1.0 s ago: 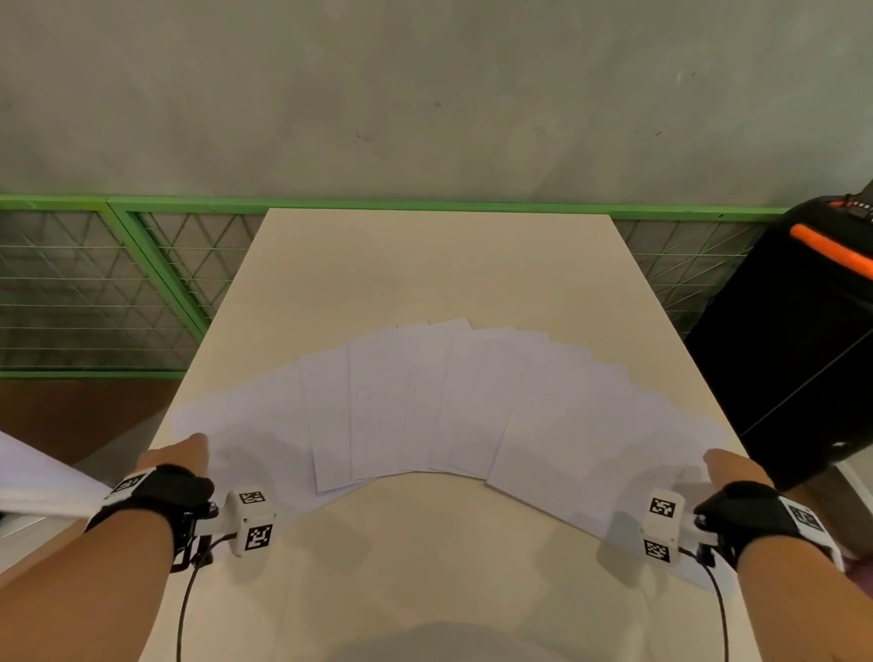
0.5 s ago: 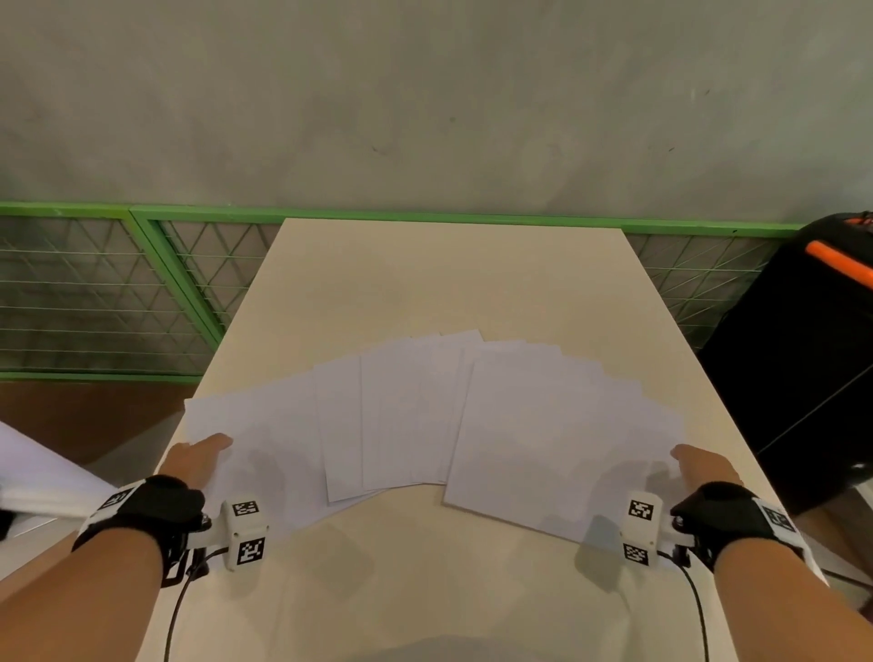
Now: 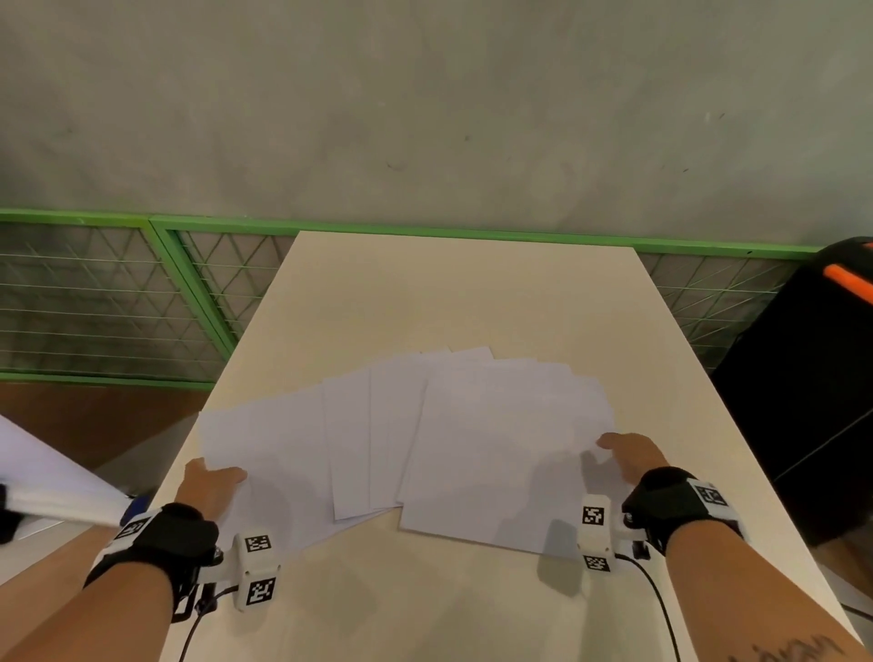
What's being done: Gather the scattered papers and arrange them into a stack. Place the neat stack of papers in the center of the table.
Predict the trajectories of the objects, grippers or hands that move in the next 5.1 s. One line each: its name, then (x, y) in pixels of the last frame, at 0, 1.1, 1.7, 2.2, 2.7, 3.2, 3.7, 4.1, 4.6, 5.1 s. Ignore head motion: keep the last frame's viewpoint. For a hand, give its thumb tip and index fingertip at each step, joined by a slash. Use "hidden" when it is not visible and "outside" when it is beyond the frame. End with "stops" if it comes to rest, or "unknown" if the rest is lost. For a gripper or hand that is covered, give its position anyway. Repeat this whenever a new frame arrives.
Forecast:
white paper sheets: (416, 448) (384, 454) (363, 459) (357, 467) (367, 477) (431, 378) (457, 420) (467, 435) (472, 386) (467, 432)
left hand: (246, 472)/(215, 471) (270, 463)/(237, 457) (271, 466)/(246, 463) (277, 493)/(274, 493) (279, 518)/(276, 495) (319, 441)/(326, 419) (355, 436)/(352, 414) (374, 427)/(349, 394) (371, 376)/(374, 369) (378, 418)/(359, 388)
right hand: (598, 443)/(605, 452) (486, 429)/(508, 407) (458, 426)/(472, 401) (434, 479)/(438, 433) (453, 487)/(470, 433) (543, 402)/(548, 379) (560, 421)/(571, 409) (561, 419)/(597, 384) (578, 389)/(568, 376) (572, 412)/(600, 379)

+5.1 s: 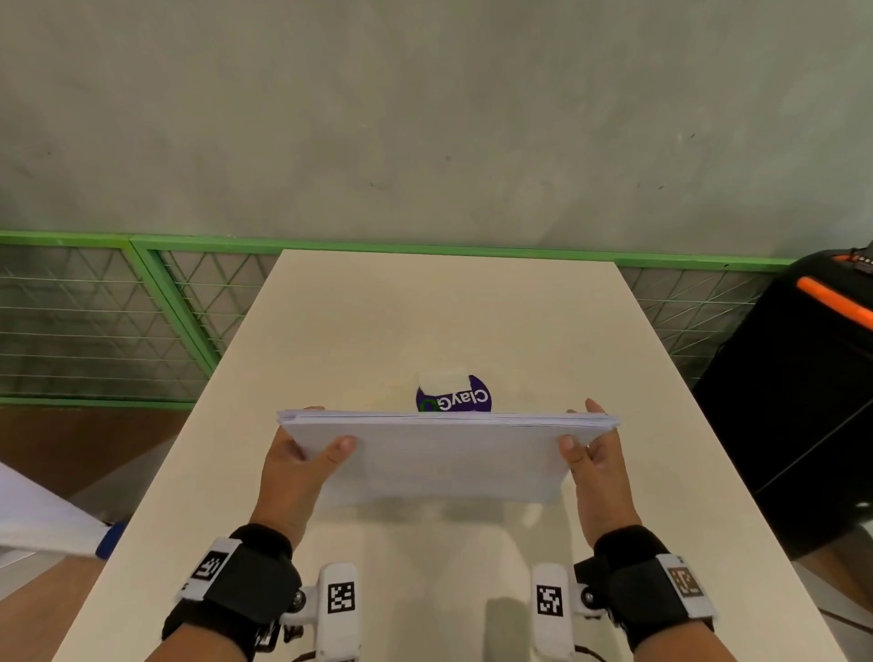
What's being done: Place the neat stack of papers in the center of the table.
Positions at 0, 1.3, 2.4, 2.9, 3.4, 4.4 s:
white paper sheets: (446, 455) (447, 439) (448, 431) (439, 428) stops
left hand: (355, 443)/(336, 412) (321, 389)/(340, 392) (354, 481)/(349, 452) (353, 469)/(347, 454) (350, 468)/(344, 442) (353, 485)/(349, 472)
right hand: (552, 432)/(580, 397) (559, 405)/(587, 352) (549, 485)/(543, 469) (540, 474)/(533, 453) (534, 464)/(531, 459) (524, 491)/(524, 459)

